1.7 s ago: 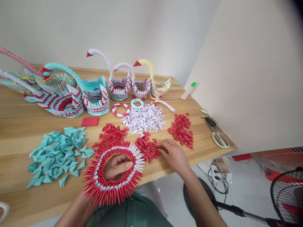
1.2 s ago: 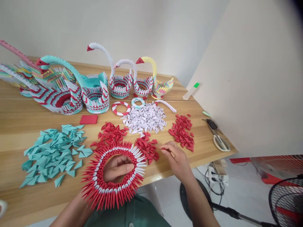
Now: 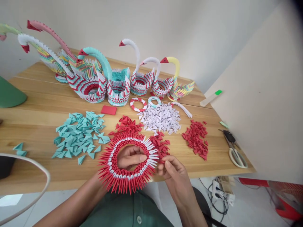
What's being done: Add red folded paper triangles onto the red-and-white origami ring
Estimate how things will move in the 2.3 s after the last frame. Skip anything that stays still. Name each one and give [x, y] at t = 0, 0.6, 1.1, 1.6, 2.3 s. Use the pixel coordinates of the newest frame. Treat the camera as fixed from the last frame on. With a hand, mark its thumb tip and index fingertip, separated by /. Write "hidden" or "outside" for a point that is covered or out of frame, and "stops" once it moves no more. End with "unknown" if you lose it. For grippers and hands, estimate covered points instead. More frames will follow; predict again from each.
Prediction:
red folded paper triangle: [162, 162] [159, 166] [158, 166] [157, 167] [157, 168]
right hand: [166, 161]/[164, 161] [162, 164]/[161, 164] [162, 165]/[160, 165] [160, 166]/[159, 167] [159, 166]/[160, 167]

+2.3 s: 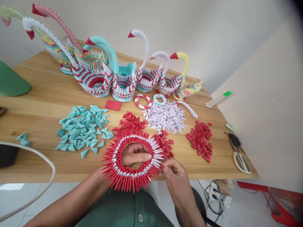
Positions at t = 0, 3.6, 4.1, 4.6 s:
red folded paper triangle: [161, 168] [158, 162] [159, 162] [156, 157]
right hand: [164, 166]/[163, 167] [160, 159]/[161, 162] [160, 161]/[158, 166] [157, 156]/[158, 163]

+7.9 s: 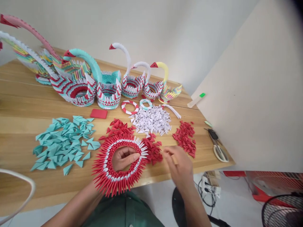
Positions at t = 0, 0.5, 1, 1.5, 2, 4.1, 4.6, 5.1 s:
red folded paper triangle: hidden [160, 143] [158, 161] [155, 161] [154, 166] [151, 170] [148, 167] [148, 162]
left hand: [141, 155]/[139, 158] [144, 157]/[137, 159] [141, 159]/[136, 163] [142, 160]/[138, 163] [142, 163]/[138, 165] unknown
right hand: [162, 152]/[160, 150] [162, 143]/[161, 144] [161, 160]/[159, 159] [157, 163]/[155, 160] [159, 165]/[154, 163] [153, 168]/[154, 170] [149, 165]/[152, 166] [150, 160]/[147, 162]

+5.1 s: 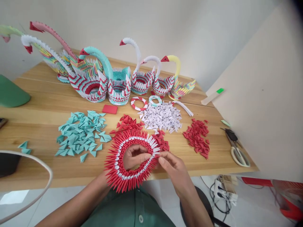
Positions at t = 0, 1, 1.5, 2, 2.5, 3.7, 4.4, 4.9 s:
red folded paper triangle: hidden hidden [170, 154] [169, 153] [176, 156] [159, 167] stops
right hand: [159, 156]/[156, 158] [154, 160]/[154, 170] [177, 155]/[175, 153] [172, 150]/[171, 153] [178, 151]/[176, 155] [160, 167]/[161, 168] [161, 166]/[162, 168] [159, 168]/[160, 169]

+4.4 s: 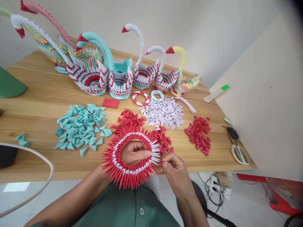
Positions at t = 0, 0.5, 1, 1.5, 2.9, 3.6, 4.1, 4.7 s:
red folded paper triangle: hidden hidden hidden hidden [170, 150] [175, 147] [172, 152] [164, 162]
right hand: [163, 162]/[163, 164] [160, 164]/[161, 165] [158, 160]/[161, 163] [160, 159]/[157, 161] [175, 152]/[174, 150] [177, 148]/[174, 143] [174, 156]/[172, 158] [164, 164]/[167, 164]

